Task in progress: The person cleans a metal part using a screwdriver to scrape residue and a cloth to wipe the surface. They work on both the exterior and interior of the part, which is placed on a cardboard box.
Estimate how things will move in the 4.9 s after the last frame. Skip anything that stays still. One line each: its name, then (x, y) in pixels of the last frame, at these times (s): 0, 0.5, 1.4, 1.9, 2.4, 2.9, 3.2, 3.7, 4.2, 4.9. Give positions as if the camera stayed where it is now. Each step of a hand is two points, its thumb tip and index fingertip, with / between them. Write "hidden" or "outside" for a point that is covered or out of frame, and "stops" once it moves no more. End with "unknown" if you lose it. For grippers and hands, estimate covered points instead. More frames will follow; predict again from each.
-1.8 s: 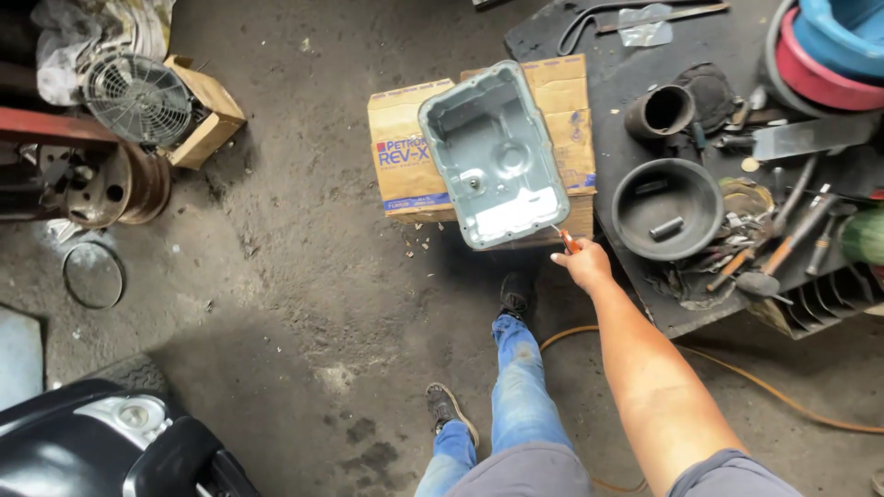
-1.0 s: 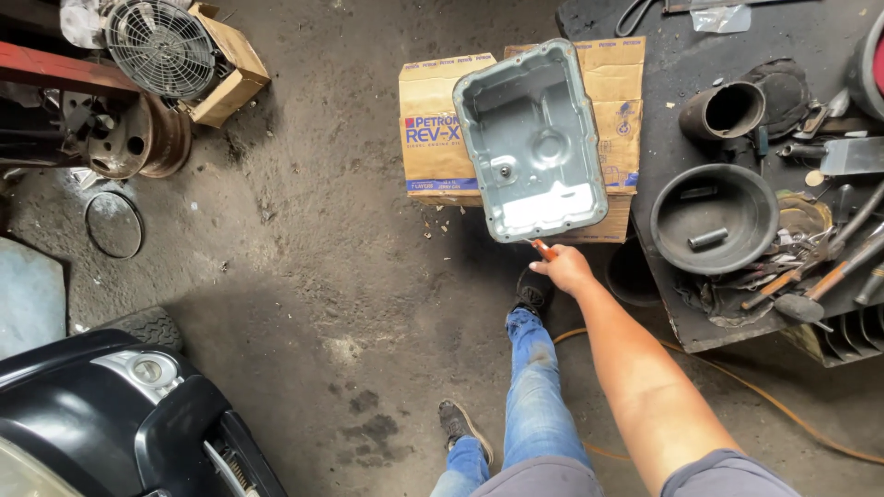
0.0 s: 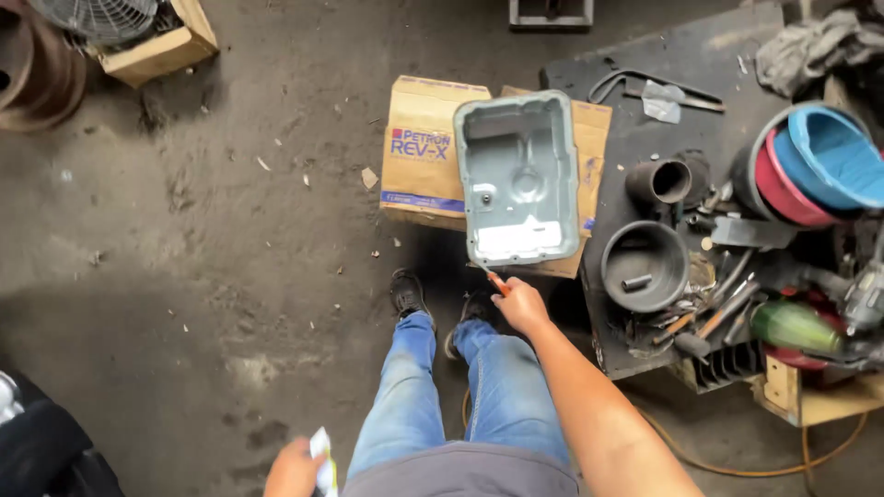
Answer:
orange-handled air blow gun: (497, 282) (485, 227) (555, 260) (558, 269) (559, 270) (568, 269) (576, 249) (573, 233) (555, 221) (527, 261)
white and dark cloth: (323, 458) (318, 488) (315, 459) (316, 450) (313, 454) (314, 453) (318, 448) (321, 452) (337, 453) (348, 452)
left hand: (320, 428)/(313, 428) (323, 490)/(311, 486) (313, 455)/(307, 452) (313, 443)/(307, 441) (311, 445)/(308, 445) (311, 444)/(306, 443) (315, 437)/(312, 439) (319, 442)/(314, 443) (343, 459)/(333, 453) (352, 446)/(344, 454)
right hand: (496, 291)/(507, 287) (486, 246)/(495, 246) (550, 272)/(556, 275) (560, 284)/(564, 289) (556, 287)/(558, 290) (565, 286)/(566, 289) (569, 265)/(571, 271) (565, 243)/(570, 250) (555, 238)/(560, 239) (527, 277)/(531, 280)

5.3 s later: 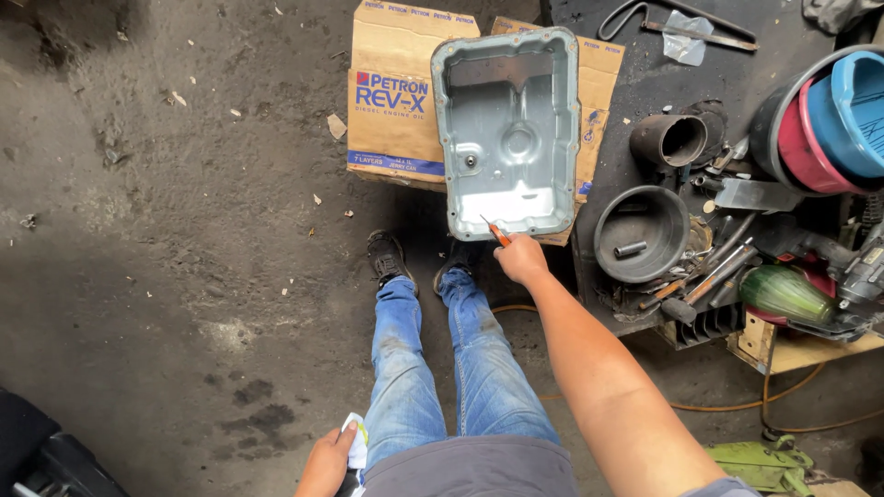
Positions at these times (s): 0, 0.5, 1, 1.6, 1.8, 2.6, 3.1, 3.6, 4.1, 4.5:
metal oil pan: (507, 134) (507, 134) (507, 134) (507, 134) (507, 134) (507, 134) (507, 134) (507, 134) (504, 110) (517, 112)
orange-handled air blow gun: (499, 235) (507, 218) (475, 204) (462, 168) (470, 193) (530, 226) (535, 209) (528, 277) (533, 290) (543, 308)
white and dark cloth: (355, 442) (351, 443) (351, 442) (353, 445) (353, 446) (351, 438) (353, 435) (439, 295) (464, 227) (485, 230)
left hand: (350, 428)/(355, 444) (344, 430)/(341, 437) (346, 429)/(343, 438) (345, 434)/(342, 441) (346, 434)/(342, 442) (346, 429)/(342, 438) (348, 422)/(347, 432) (433, 275)/(431, 275) (436, 213)/(440, 219) (470, 215)/(469, 215)
right hand: (500, 258)/(504, 257) (506, 236)/(512, 238) (479, 224)/(481, 225) (465, 185)/(470, 188) (473, 211)/(479, 212) (531, 244)/(537, 246) (528, 227)/(536, 225) (520, 286)/(530, 281) (524, 294)/(534, 285) (533, 309)/(539, 303)

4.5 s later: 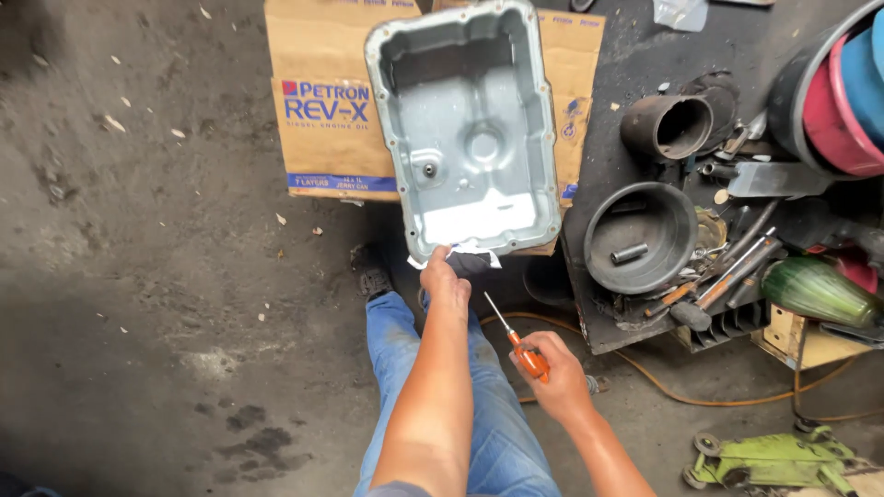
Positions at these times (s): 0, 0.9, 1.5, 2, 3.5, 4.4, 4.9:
metal oil pan: (464, 131) (480, 238) (489, 216) (526, 261) (563, 246) (536, 223) (553, 257)
orange-handled air blow gun: (526, 355) (542, 434) (506, 352) (476, 336) (504, 340) (568, 337) (559, 293)
white and dark cloth: (463, 260) (372, 177) (443, 141) (457, 250) (512, 282) (507, 250) (537, 275)
left hand: (442, 245)/(444, 244) (403, 214)/(377, 193) (470, 160)/(436, 144) (480, 254)/(455, 253) (505, 288)/(516, 289) (488, 273)/(503, 247) (534, 335)/(534, 270)
right hand: (515, 358)/(522, 348) (534, 446)/(547, 417) (497, 371)/(509, 351) (477, 349)/(483, 329) (497, 350)/(517, 336) (548, 341)/(571, 326) (537, 298)/(565, 286)

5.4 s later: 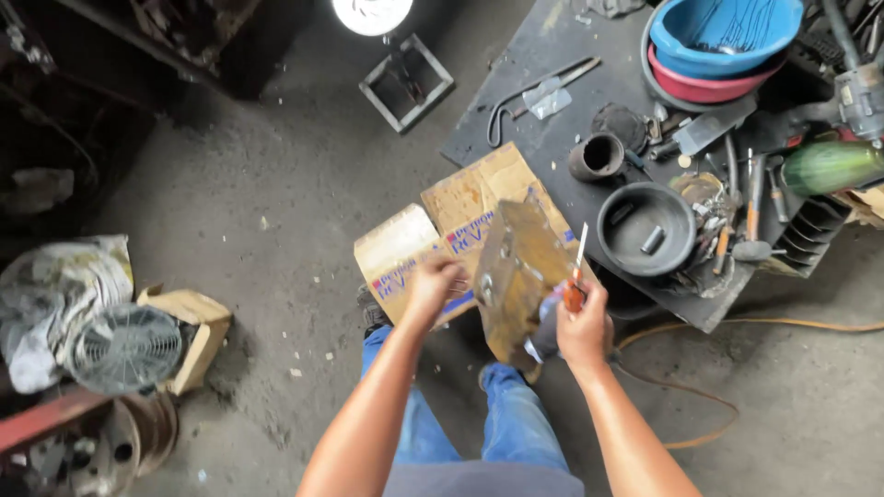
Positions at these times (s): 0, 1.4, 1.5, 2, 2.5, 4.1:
metal oil pan: (521, 280) (530, 282) (528, 279) (533, 277) (492, 298) (419, 346)
orange-handled air blow gun: (573, 290) (591, 324) (591, 311) (601, 272) (576, 252) hidden
white and dark cloth: (547, 324) (556, 335) (557, 326) (571, 316) (555, 316) (493, 368)
metal stool with round silver seat: (391, 48) (331, 48) (304, 89) (255, 405) outside (509, 403)
left hand: (460, 271)/(461, 266) (311, 91)/(316, 91) (286, 146)/(288, 144) (223, 454)/(228, 452) outside outside
right hand: (563, 302)/(581, 286) (577, 327)/(603, 313) (578, 317)/(604, 298) (590, 276)/(610, 263) (572, 272)/(577, 242) (533, 352)/(515, 345)

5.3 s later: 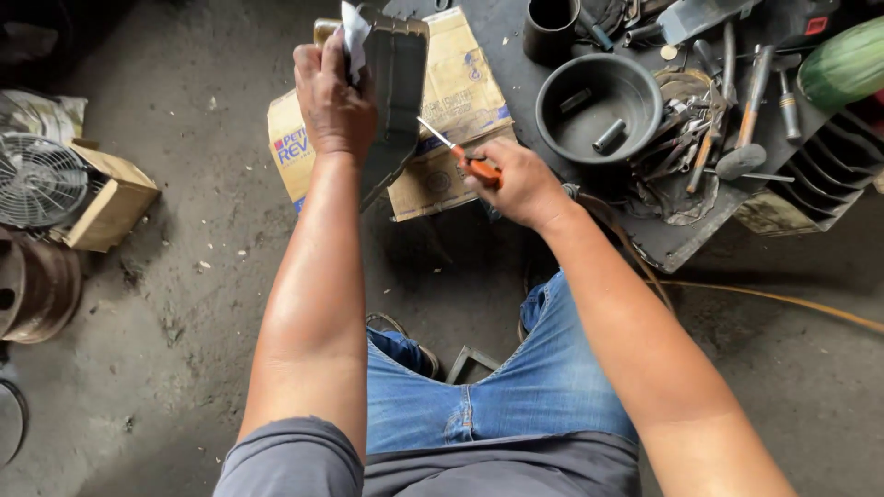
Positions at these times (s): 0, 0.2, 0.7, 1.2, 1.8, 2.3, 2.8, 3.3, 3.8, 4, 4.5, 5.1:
metal oil pan: (387, 104) (391, 95) (390, 80) (380, 96) (377, 99) (377, 100) (374, 107) (368, 110) (374, 108) (386, 109) stops
orange-handled air blow gun: (477, 166) (452, 138) (429, 89) (437, 107) (430, 114) (412, 116) (414, 119) (384, 94) (412, 133) (413, 177) (401, 213) (444, 190)
white and dark cloth: (352, 39) (357, 44) (362, 60) (335, 84) (330, 85) (318, 77) (319, 86) (313, 83) (328, 68) (348, 61) (359, 60) (361, 78)
left hand: (361, 69)/(344, 28) (363, 80)/(349, 34) (362, 99)/(349, 53) (341, 107)/(327, 88) (334, 113)/(325, 87) (332, 113)/(318, 90) (332, 92)/(316, 95) (316, 90)/(318, 96) (349, 74)/(332, 81) (368, 81)/(349, 71) (368, 85)/(357, 67) (366, 104)/(351, 77)
right hand: (470, 178)/(477, 159) (457, 156)/(472, 148) (449, 108)/(454, 104) (457, 116)/(461, 116) (454, 126)/(452, 131) (410, 123)/(437, 126) (420, 123)/(428, 127) (406, 119)/(421, 118) (432, 156)/(438, 152) (420, 197)/(418, 183) (409, 217)/(427, 214) (455, 202)/(459, 199)

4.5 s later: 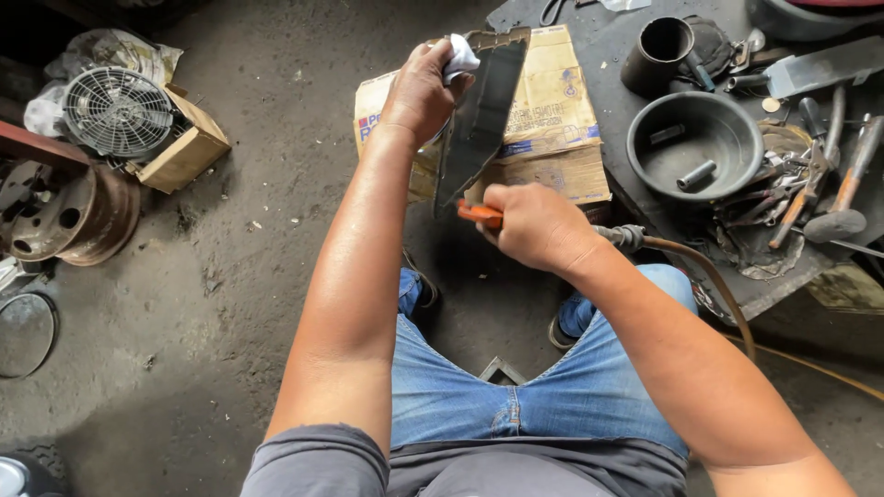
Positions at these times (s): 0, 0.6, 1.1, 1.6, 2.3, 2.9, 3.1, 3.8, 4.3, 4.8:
orange-handled air blow gun: (479, 214) (518, 197) (511, 200) (510, 200) (500, 206) (482, 194) (475, 199) (475, 174) (468, 163) (466, 144)
white and dark cloth: (460, 57) (460, 74) (463, 103) (461, 112) (439, 124) (437, 124) (435, 127) (435, 128) (426, 123) (424, 127)
left hand: (464, 82)/(457, 63) (459, 100)/(452, 72) (464, 112)/(456, 92) (471, 121)/(453, 121) (448, 122)/(433, 125) (444, 130)/(436, 124) (441, 131)/(434, 126) (439, 132)/(432, 129) (433, 134)/(427, 124) (427, 137)/(421, 132)
right hand: (486, 219)/(505, 219) (528, 211)/(532, 209) (525, 209)/(529, 208) (526, 209)/(519, 200) (512, 210)/(508, 205) (498, 204)/(493, 196) (489, 207)/(485, 200) (493, 181)/(487, 176) (483, 175)/(485, 164) (478, 154)/(483, 151)

